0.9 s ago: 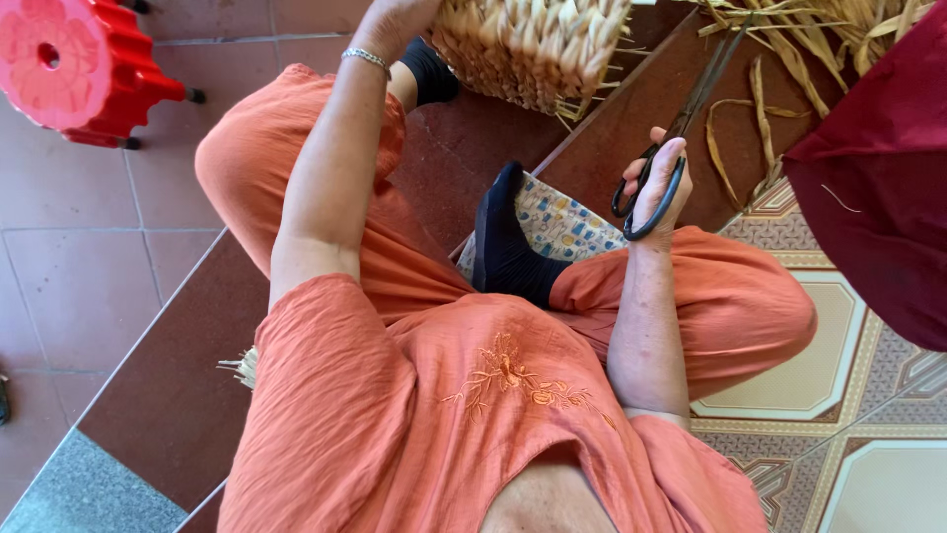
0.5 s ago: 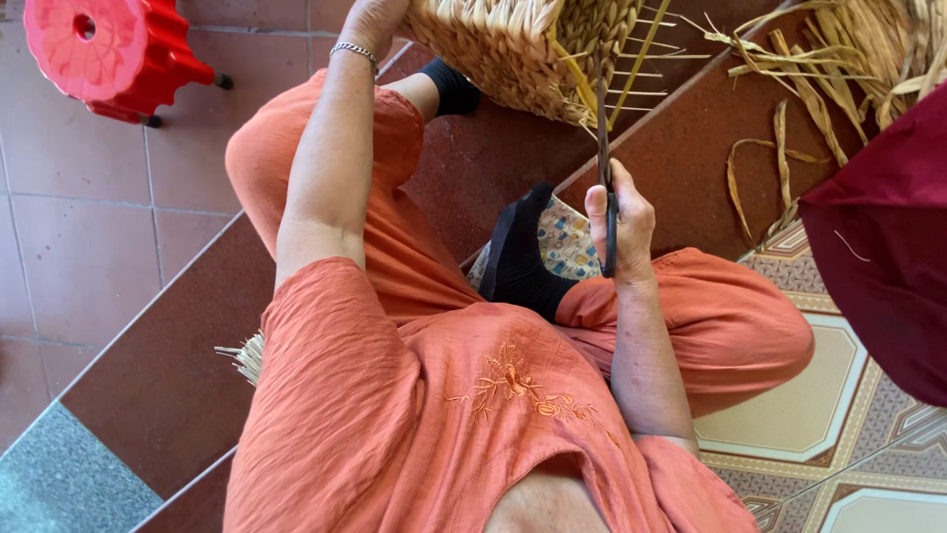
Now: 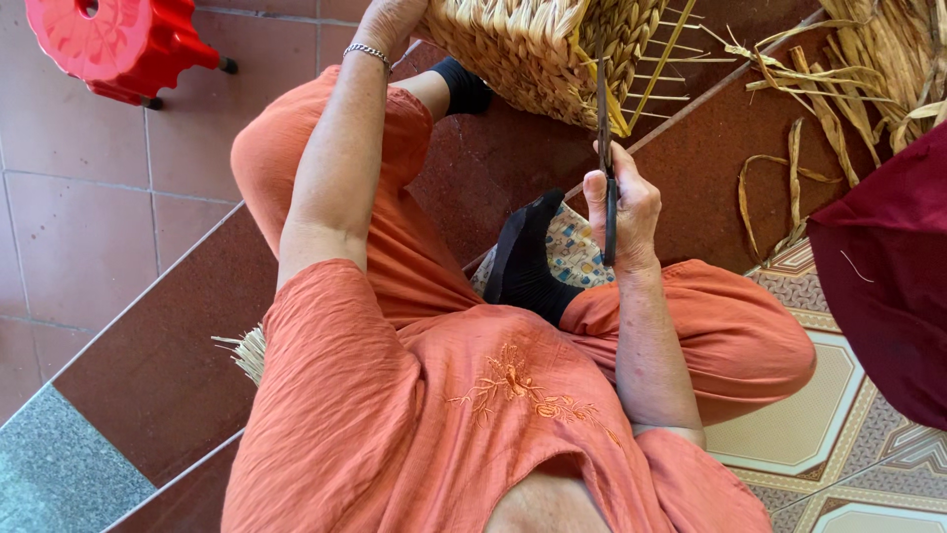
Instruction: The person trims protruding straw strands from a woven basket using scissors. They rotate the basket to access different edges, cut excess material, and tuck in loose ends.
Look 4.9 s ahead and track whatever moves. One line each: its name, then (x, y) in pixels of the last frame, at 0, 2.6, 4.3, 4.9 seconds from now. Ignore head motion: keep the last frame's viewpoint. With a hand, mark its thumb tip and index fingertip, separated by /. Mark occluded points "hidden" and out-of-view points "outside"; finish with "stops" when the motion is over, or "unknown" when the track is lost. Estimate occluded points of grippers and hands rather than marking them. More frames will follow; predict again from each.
woven straw basket: (540, 52) hidden (648, 102) (629, 104)
black-handled scissors: (604, 145) (659, 54) hidden (736, 322)
right hand: (587, 171)/(604, 141) (625, 71)/(649, 63) unknown

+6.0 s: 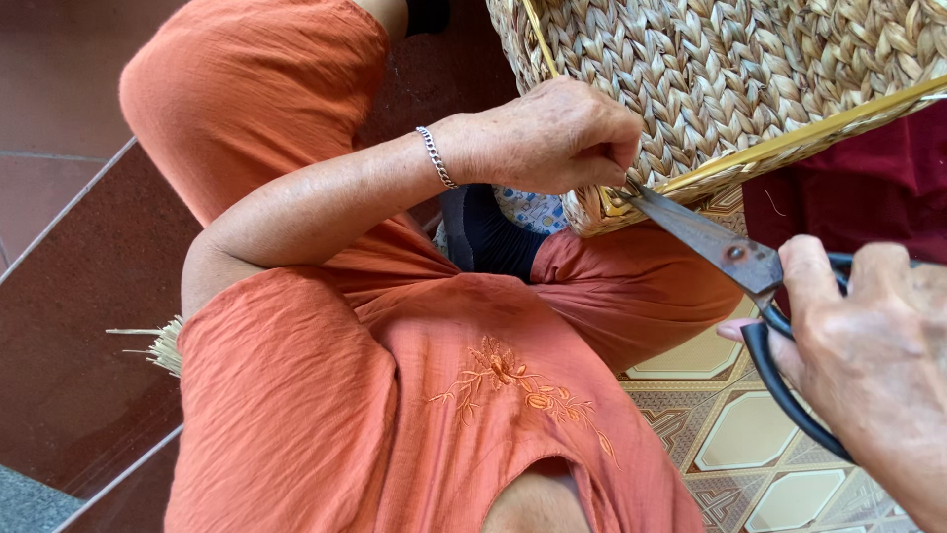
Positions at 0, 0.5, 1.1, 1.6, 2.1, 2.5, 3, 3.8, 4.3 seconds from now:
woven straw basket: (703, 86) (734, 94) (767, 156) (792, 183) (801, 165) (804, 157) (817, 145) (792, 127) (781, 129)
black-handled scissors: (755, 269) (769, 293) (792, 330) (720, 324) (745, 326) stops
left hand: (616, 181)/(608, 164) (637, 158)/(626, 151) (651, 218)/(662, 208) (736, 225)/(745, 208) (731, 208)/(723, 201) (736, 204)/(725, 201) (759, 206)/(744, 195) (718, 195)/(736, 187) (701, 189)/(718, 187)
right hand: (733, 323)/(817, 284) (764, 333)/(847, 307) (761, 323)/(785, 326) (726, 319)/(734, 325) (770, 231)/(818, 206) (740, 228)/(808, 203) (734, 217)/(806, 196) (717, 205)/(787, 186) (712, 204)/(785, 187)

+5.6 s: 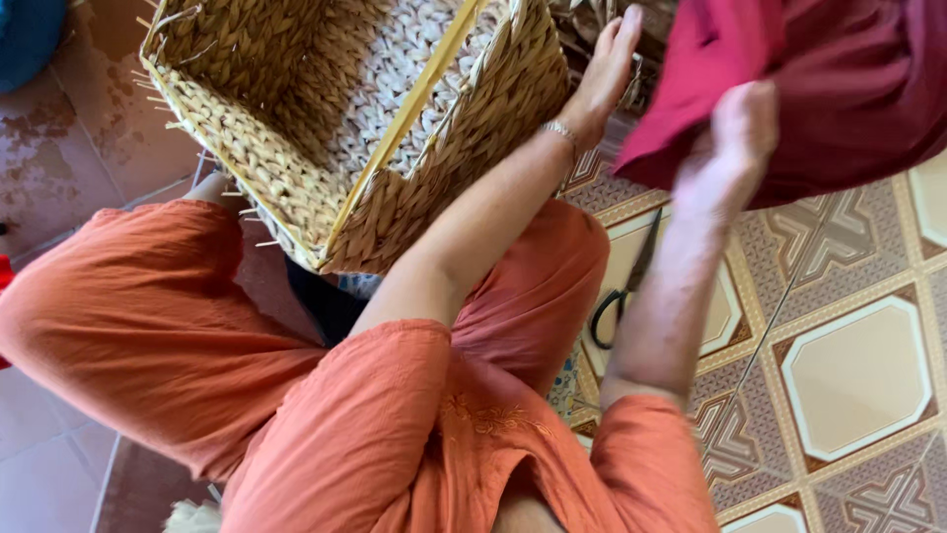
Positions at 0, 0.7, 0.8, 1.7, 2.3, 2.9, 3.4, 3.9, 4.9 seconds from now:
woven straw basket: (355, 118) (355, 118) (355, 118) (355, 118) (355, 118) (334, 107) (317, 35) (352, 64) (357, 128)
maroon cloth: (799, 96) (779, 59) (784, 61) (790, 71) (712, 69) (811, 112) stops
left hand: (646, 16)/(635, 20) (662, 85)/(684, 90) (676, 118)/(690, 107) (670, 45)/(689, 58) (660, 157)/(672, 98) (210, 217)/(201, 196) (213, 146)/(191, 109) (238, 5)/outside (428, 103)/(387, 88)
right hand: (723, 93)/(727, 107) outside/(748, 20) outside/(778, 8) (669, 52)/(686, 32) (671, 38)/(686, 40) (251, 255)/(254, 202) (228, 194)/(248, 187) outside (635, 114)/(657, 96)

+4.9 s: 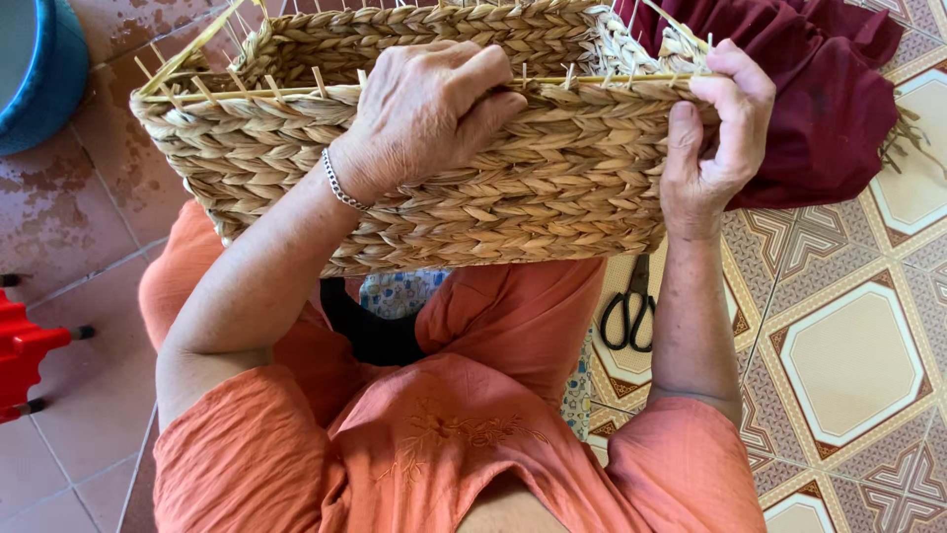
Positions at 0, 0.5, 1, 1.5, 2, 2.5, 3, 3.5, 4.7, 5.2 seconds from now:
woven straw basket: (429, 141) (419, 126) (419, 131) (420, 130) (411, 136) (423, 137) (431, 129) (439, 133) (435, 127) (428, 126)
left hand: (519, 102)/(485, 93) (517, 103)/(553, 62) (573, 145)/(610, 95) (537, 145)/(574, 93) (489, 148)/(500, 84) (454, 144)/(465, 94) (448, 149)/(469, 91) (450, 147)/(467, 93) (327, 170)/(317, 101) (293, 150)/(305, 104)
right hand: (679, 100)/(693, 86) (664, 110)/(663, 93) (645, 120)/(641, 109) (654, 117)/(662, 105) (660, 124)/(671, 115) (622, 124)/(624, 109) (529, 135)/(535, 108) (540, 129)/(516, 97) (360, 128)/(343, 105) (345, 134)/(339, 98)

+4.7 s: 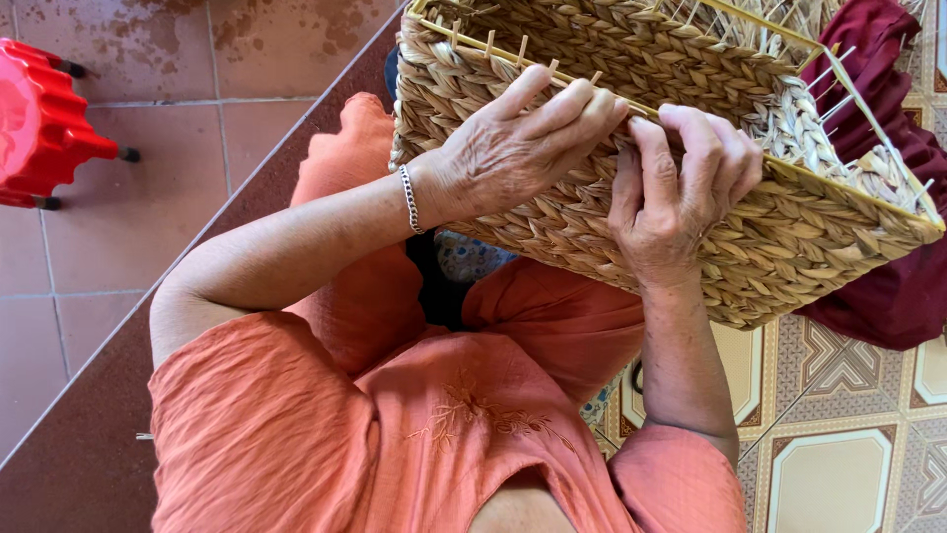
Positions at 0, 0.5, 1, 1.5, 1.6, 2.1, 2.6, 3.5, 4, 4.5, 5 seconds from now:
woven straw basket: (651, 155) (636, 154) (626, 152) (610, 157) (615, 157) (627, 159) (623, 154) (620, 157) (627, 157) (619, 162) (628, 161)
left hand: (563, 160)/(608, 104) (539, 129)/(591, 99) (467, 76)/(493, 30) (455, 96)/(455, 16) (445, 95)/(426, 11) (441, 100)/(469, 47) (443, 117)/(467, 57) (466, 118)/(480, 54) (474, 107)/(490, 38) (403, 68)/(394, 14) (422, 60)/(411, 16)
right hand: (633, 145)/(638, 121) (624, 147)/(646, 116) (623, 136)/(627, 112) (624, 147)/(623, 114) (626, 141)/(614, 109) (638, 145)/(613, 99) (583, 140)/(579, 96) (583, 125)/(556, 80) (595, 105)/(533, 56) (645, 152)/(658, 128) (636, 158)/(651, 128)

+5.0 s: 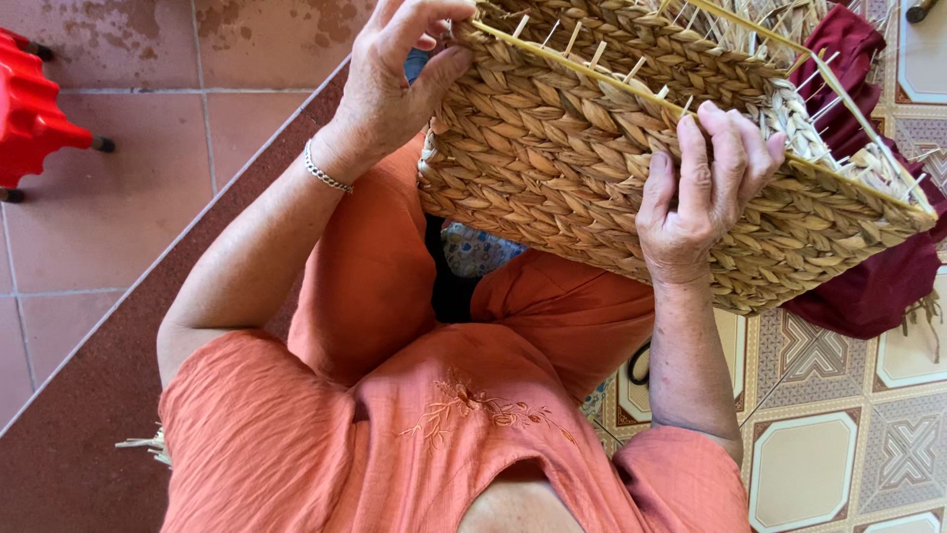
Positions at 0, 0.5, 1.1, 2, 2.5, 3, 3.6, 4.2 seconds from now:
woven straw basket: (658, 148) (651, 153) (647, 114) (507, 19) (449, 22) (561, 40) (560, 92) (574, 88)
left hand: (470, 51)/(469, 9) (468, 54)/(471, 16) (469, 39)/outside (209, 15)/outside (278, 56)/(239, 15) (444, 140)/(365, 75) (447, 201)/(386, 142) (455, 192)/(404, 115)
right hand: (658, 147)/(676, 119) (672, 139)/(671, 107) (723, 104)/(731, 125) outside outside outside (690, 102)/(762, 49) (693, 86)/(720, 56)

